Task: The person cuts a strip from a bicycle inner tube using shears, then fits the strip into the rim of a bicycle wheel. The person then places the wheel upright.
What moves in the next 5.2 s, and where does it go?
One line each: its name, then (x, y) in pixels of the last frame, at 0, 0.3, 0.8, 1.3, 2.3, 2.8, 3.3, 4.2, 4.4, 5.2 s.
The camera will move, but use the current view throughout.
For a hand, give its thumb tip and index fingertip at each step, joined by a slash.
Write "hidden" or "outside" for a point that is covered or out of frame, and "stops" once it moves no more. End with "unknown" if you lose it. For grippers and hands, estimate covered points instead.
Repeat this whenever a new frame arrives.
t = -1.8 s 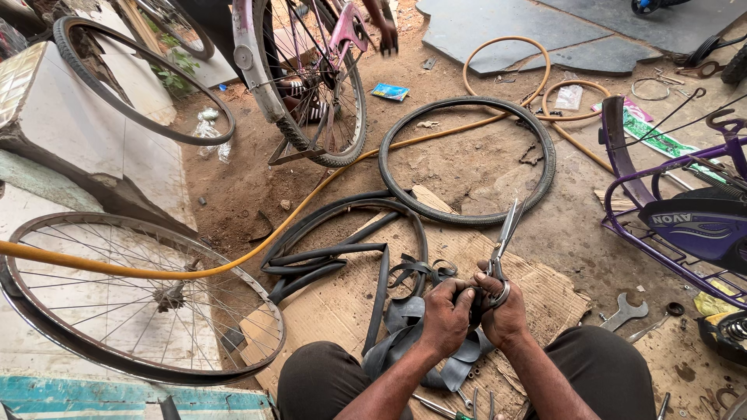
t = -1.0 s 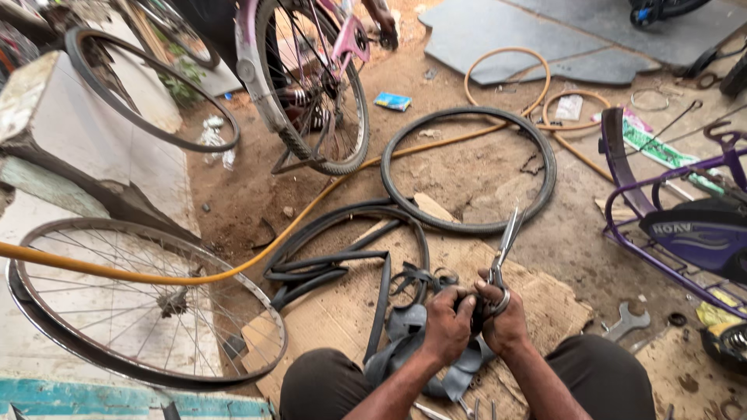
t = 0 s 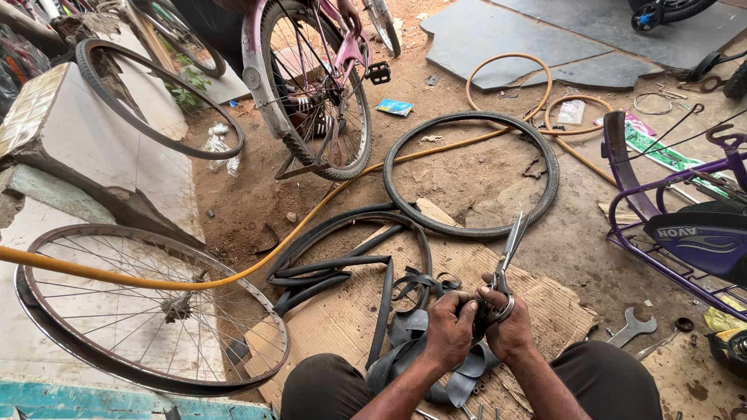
large metal shears: (503, 265) (502, 264) (502, 264) (502, 264) (500, 263) (504, 263) (506, 255) (507, 259) (513, 257) (458, 274)
long black inner tube strip: (481, 317) (480, 318) (480, 318) (476, 315) (472, 312) (475, 312) (472, 314) (471, 318) (474, 319) (464, 320)
left hand: (474, 302)/(476, 302) (474, 302)/(477, 302) (475, 301)/(476, 303) (469, 296)/(471, 299) (465, 291)/(465, 295) (467, 291)/(466, 293) (467, 294)/(469, 296) (465, 298)/(470, 300) (467, 304)/(473, 300) (458, 298)/(460, 293)
right hand: (488, 289)/(484, 277) (488, 290)/(484, 278) (488, 290)/(484, 278) (487, 291)/(484, 278) (478, 298)/(482, 275) (480, 297)/(488, 272) (482, 304)/(486, 272) (479, 304)/(486, 272) (480, 305)/(492, 271) (465, 307)/(480, 277)

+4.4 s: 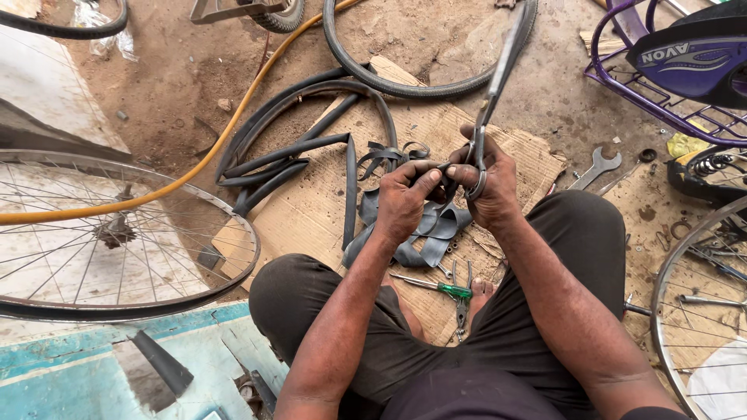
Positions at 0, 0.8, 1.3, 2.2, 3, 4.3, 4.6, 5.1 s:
large metal shears: (486, 111) (424, 141) (439, 132) (473, 111) (473, 113) (433, 155) (415, 163) (449, 130)
long black inner tube strip: (445, 187) (434, 190) (431, 174) (447, 181) (448, 184) (406, 183) (403, 185) (439, 177)
left hand: (437, 172)/(442, 167) (426, 168)/(429, 162) (427, 165)/(427, 157) (439, 173)/(443, 167) (440, 176)/(444, 174) (394, 149)/(396, 147) (392, 152)/(395, 153) (432, 171)/(433, 172)
right hand: (450, 172)/(461, 132) (434, 176)/(449, 141) (431, 182)/(451, 135) (455, 175)/(463, 127) (453, 174)/(463, 128) (425, 221)/(444, 148) (422, 234)/(435, 155) (439, 186)/(462, 134)

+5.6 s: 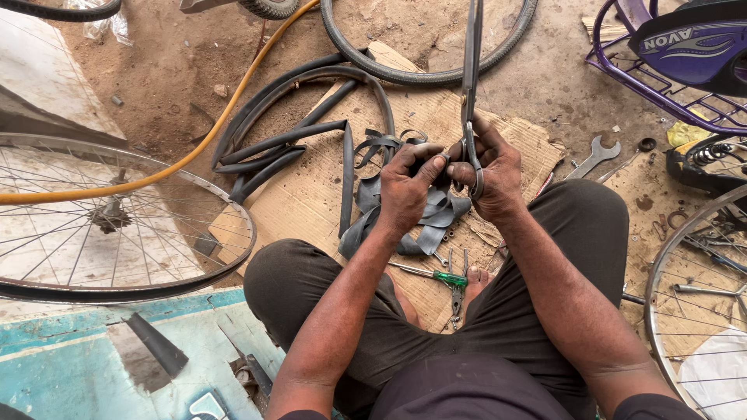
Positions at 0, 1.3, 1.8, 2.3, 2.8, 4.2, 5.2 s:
large metal shears: (468, 103) (459, 104) (464, 114) (452, 115) (442, 118) (404, 159) (403, 159)
long black inner tube strip: (444, 173) (445, 174) (442, 173) (440, 169) (435, 167) (396, 185) (395, 189)
left hand: (441, 160)/(440, 152) (438, 164)/(443, 159) (439, 166)/(443, 162) (437, 163)/(439, 155) (428, 158)/(428, 151) (382, 142)/(384, 147) (381, 143)/(386, 143)
right hand: (450, 169)/(467, 111) (454, 167)/(460, 109) (444, 162)/(473, 108) (440, 160)/(467, 112) (434, 169)/(456, 117) (419, 233)/(419, 152) (407, 213)/(418, 154)

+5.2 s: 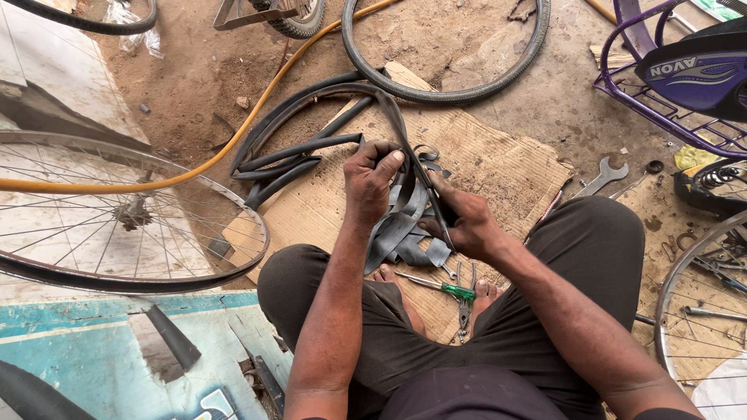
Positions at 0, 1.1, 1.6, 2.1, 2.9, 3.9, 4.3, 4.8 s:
large metal shears: (418, 169) (526, 194) stops
long black inner tube strip: (409, 198) (418, 185) (373, 173) (477, 166) (467, 210) (414, 264) (422, 282) (461, 267)
left hand: (397, 154)/(401, 154) (411, 137)/(403, 125) (243, 144)/(232, 144) (483, 158)/(478, 137) (383, 211)/(375, 214) (142, 296)/(138, 275) (40, 317)/(97, 285) (266, 120)/(299, 116)
right hand: (419, 222)/(431, 166) (418, 178)/(416, 186) (475, 207)/(471, 208) (488, 172)/(477, 165) (670, 264)/(674, 254) outside outside (502, 217)/(436, 185)

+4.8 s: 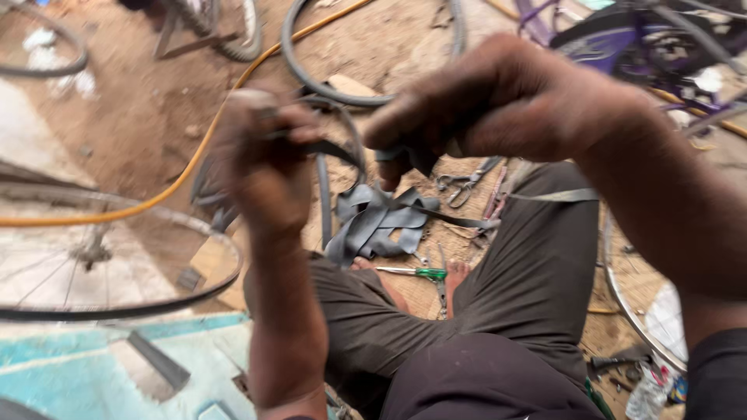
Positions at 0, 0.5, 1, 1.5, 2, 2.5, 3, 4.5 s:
long black inner tube strip: (426, 208) (414, 184) (412, 186) (423, 186) (417, 185) (422, 191) stops
left hand: (232, 112)/(261, 106) (368, 127)/(370, 139) (382, 144)/(379, 156) (390, 152)/(393, 137) (394, 147)/(394, 142) (400, 153)/(396, 150) (385, 153)/(392, 155) (396, 149)/(397, 150)
right hand: (449, 148)/(392, 128) (407, 154)/(401, 145) (400, 161)/(398, 157) (407, 149)/(408, 148) (404, 155)/(399, 148) (408, 147)/(405, 155) (408, 150)/(408, 145) (409, 149)/(403, 154)

